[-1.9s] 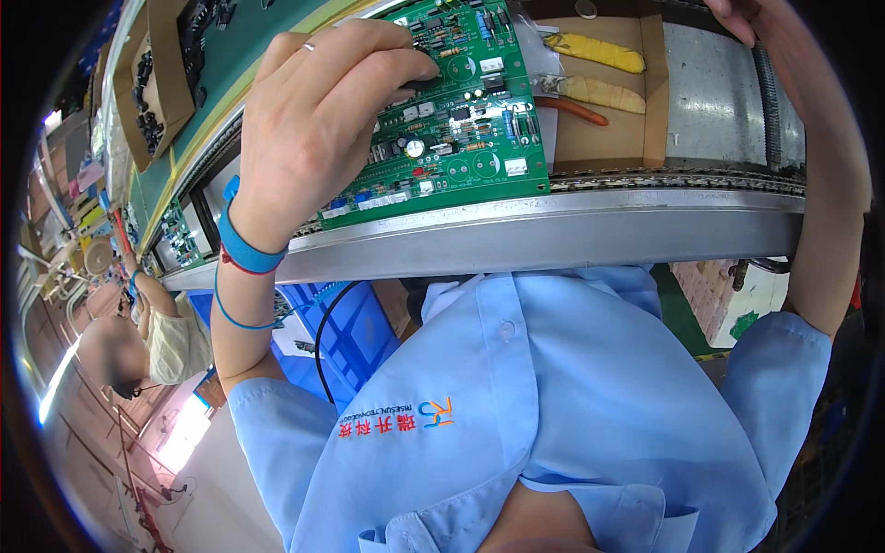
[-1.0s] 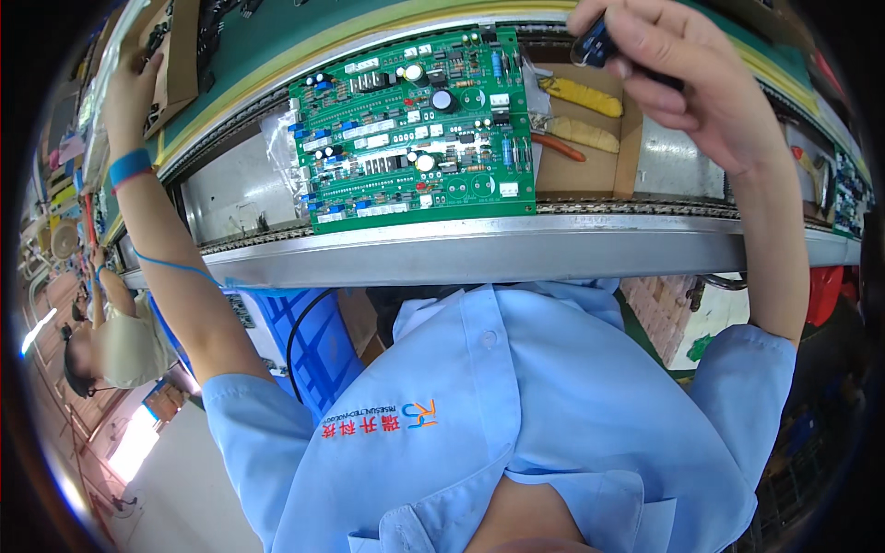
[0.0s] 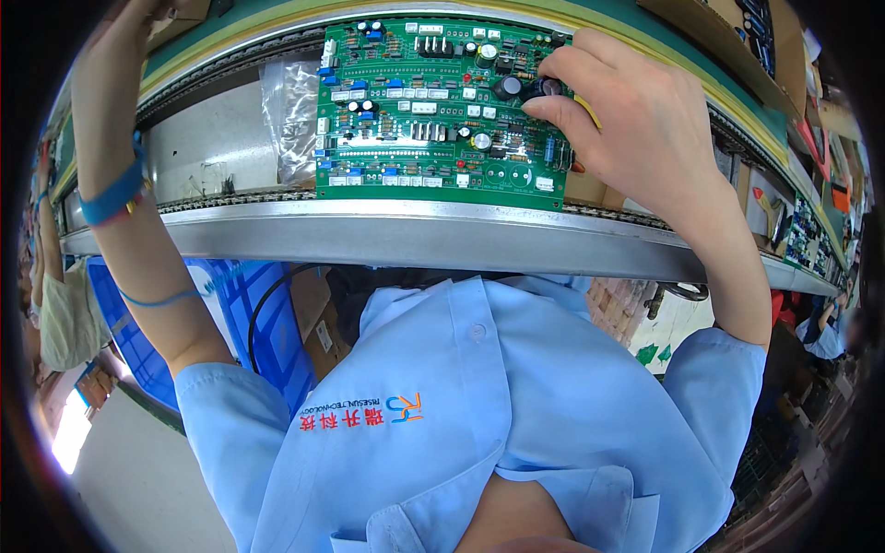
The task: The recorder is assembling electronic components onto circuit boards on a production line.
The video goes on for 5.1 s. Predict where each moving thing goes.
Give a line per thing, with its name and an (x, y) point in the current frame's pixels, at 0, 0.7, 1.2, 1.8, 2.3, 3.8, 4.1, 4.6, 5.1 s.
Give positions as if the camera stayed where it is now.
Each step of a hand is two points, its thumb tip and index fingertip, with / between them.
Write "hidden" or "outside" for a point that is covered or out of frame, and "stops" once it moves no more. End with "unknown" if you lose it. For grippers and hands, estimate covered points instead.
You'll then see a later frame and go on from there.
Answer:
black cylindrical inductor: hidden (470, 178) (490, 167) (495, 170) hidden (489, 174) stops
dark electrolytic capacitor: hidden hidden hidden hidden hidden (528, 176) (527, 189) (543, 150) (529, 172)
right hand: (548, 106)/(551, 78) (633, 87)/(602, 47) (662, 140)/(646, 92) (535, 118)/(502, 25) (547, 95)/(513, 5) (546, 188)/(538, 165) (548, 206)/(541, 177) (562, 163)/(561, 134) (550, 179)/(537, 155)

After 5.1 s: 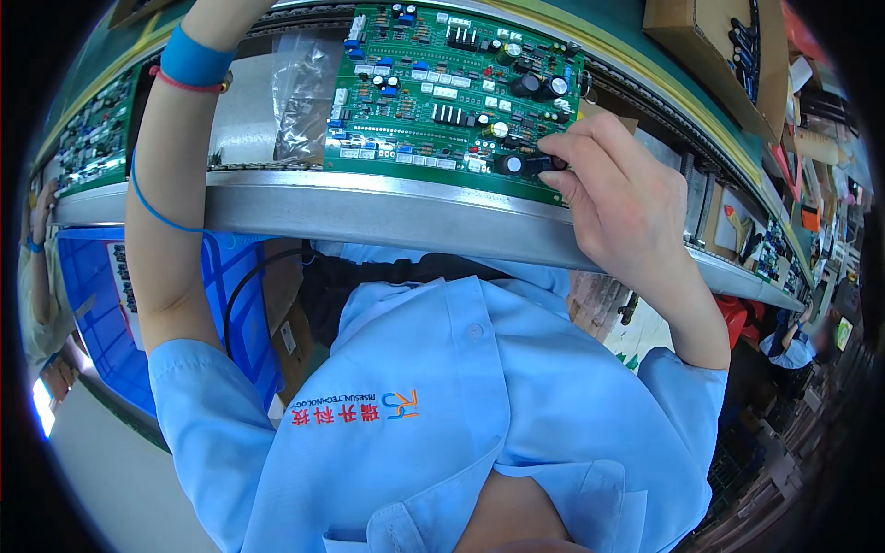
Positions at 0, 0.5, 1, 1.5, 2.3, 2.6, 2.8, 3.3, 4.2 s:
left hand: outside outside (473, 50)/(481, 37) (470, 59)/(482, 48) (481, 67)/(492, 52) outside outside outside outside
right hand: (557, 175)/(551, 150) (541, 180)/(551, 138) outside outside outside outside outside outside (545, 33)/(548, 36)

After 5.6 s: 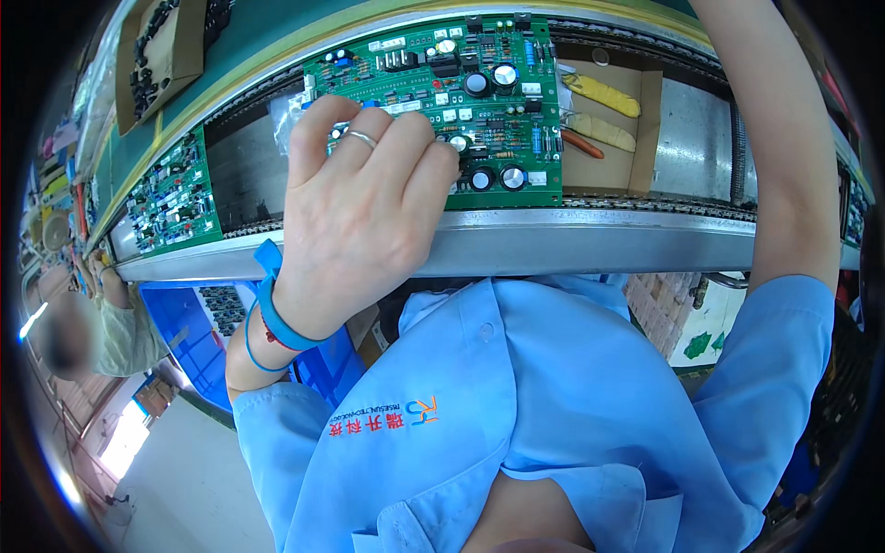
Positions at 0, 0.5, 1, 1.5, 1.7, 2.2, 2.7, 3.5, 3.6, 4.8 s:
small green daughterboard: hidden hidden hidden hidden (235, 326) (183, 339) (236, 239) (341, 82) (343, 83) (350, 102)
left hand: (429, 173)/(436, 160) (142, 294)/(136, 294) (251, 301)/(250, 308) (238, 317)/(242, 320) (234, 325)/(237, 324) (189, 347)/(187, 342) (254, 287)/(216, 227) (303, 337)/(285, 330) (303, 337)/(285, 330) (219, 309)/(224, 282)

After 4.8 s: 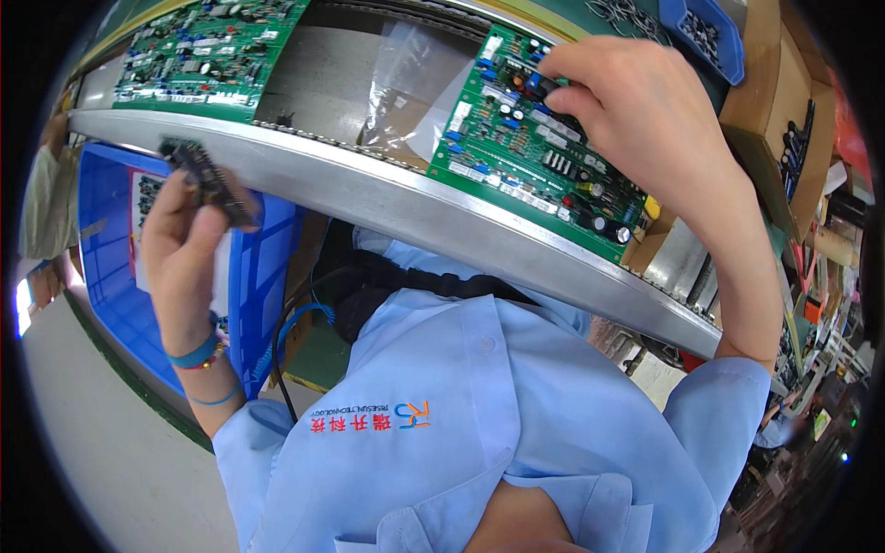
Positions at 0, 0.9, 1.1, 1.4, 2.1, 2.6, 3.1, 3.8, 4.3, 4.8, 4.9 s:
large green circuit board: (539, 145) (539, 145) (539, 145) (539, 145) (539, 145) (539, 145) (539, 145) (557, 146) (574, 158) (623, 185) (642, 199)
small green daughterboard: (532, 90) (565, 97) stops
small green daughterboard: (207, 182) (552, 173) (543, 167) (543, 164) (545, 168) (547, 178) (539, 173) stops
left hand: (212, 201)/(226, 171) (491, 154)/(555, 128) (489, 155)/(542, 141) (481, 143)/(537, 133) (482, 154)/(537, 145) (465, 158)/(528, 134) outside (485, 26)/(418, 64) (520, 34)/(436, 70) (587, 79)/(492, 80) (615, 99)/(525, 97)
right hand: (571, 94)/(563, 68) (676, 155)/(686, 80) (704, 178)/(709, 115) (692, 161)/(704, 120) (670, 171)/(690, 127) (695, 185)/(698, 135) (736, 187)/(739, 156) (710, 188)/(713, 161) (666, 283)/(669, 265) (532, 316)/(532, 291) (531, 302)/(534, 271)

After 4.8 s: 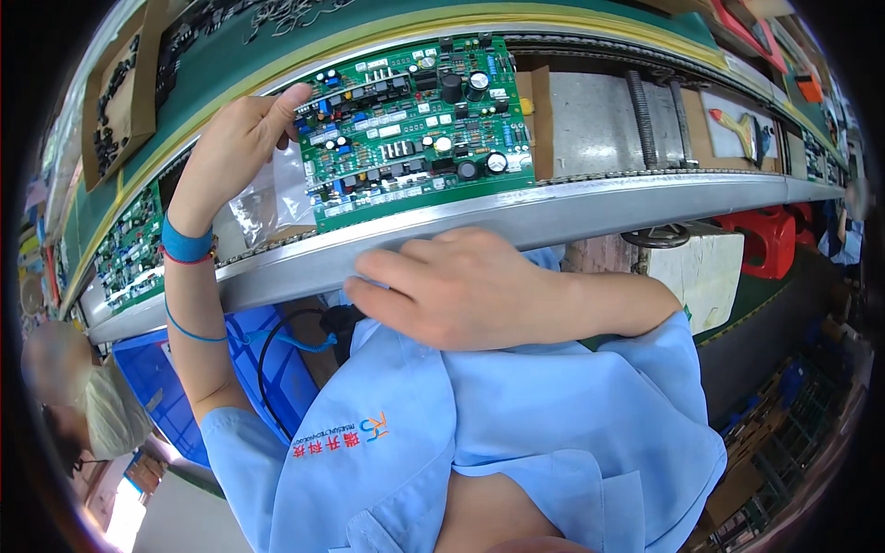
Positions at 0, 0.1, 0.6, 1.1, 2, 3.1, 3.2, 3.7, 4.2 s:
large green circuit board: (412, 127) (440, 121) (614, 102) (747, 123) (811, 158) (760, 123) stops
large green circuit board: (130, 252) (130, 252) (130, 252) (130, 252) (140, 251) (336, 146) stops
left hand: (310, 87)/(280, 144) (342, 75)/(306, 133) (552, 66)/(490, 88) (557, 77)/(495, 104) (127, 255)/(139, 279) (338, 177)/(300, 180) (296, 142)/(267, 149) (159, 71)/(158, 67) (202, 29)/(202, 17)
right hand: (400, 303)/(373, 285) (390, 292)/(364, 268) (517, 145)/(518, 134) (694, 124)/(698, 120) (752, 120)/(752, 112) outside outside outside outside

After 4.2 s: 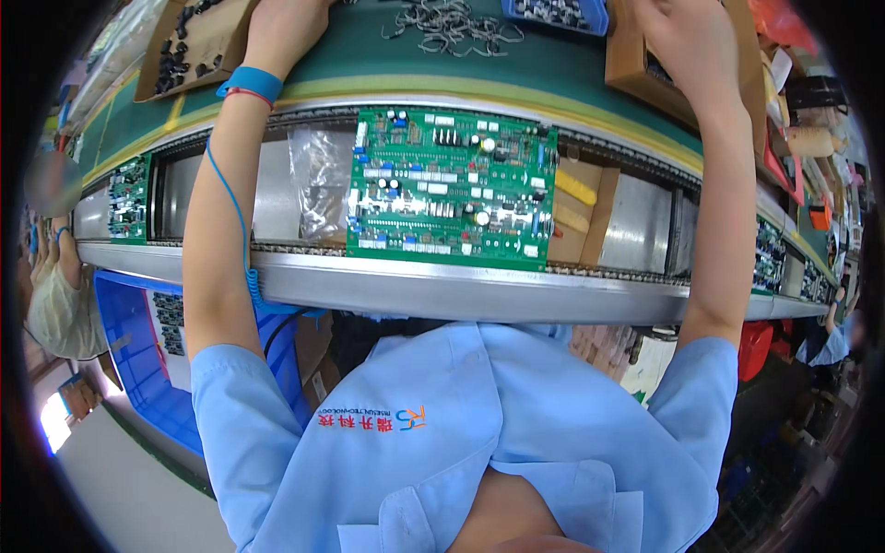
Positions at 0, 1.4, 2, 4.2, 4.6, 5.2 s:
flat black rectifier: hidden hidden hidden (446, 148) (460, 146) (484, 162)
left hand: outside (315, 35)/(308, 29) (302, 43)/(302, 28) (449, 154)/(450, 146) (474, 145)/(479, 137) (203, 53)/(197, 50)
right hand: outside (520, 93)/(512, 83) (507, 115)/(495, 104) (504, 8)/outside (545, 8)/(536, 5) (532, 7)/outside

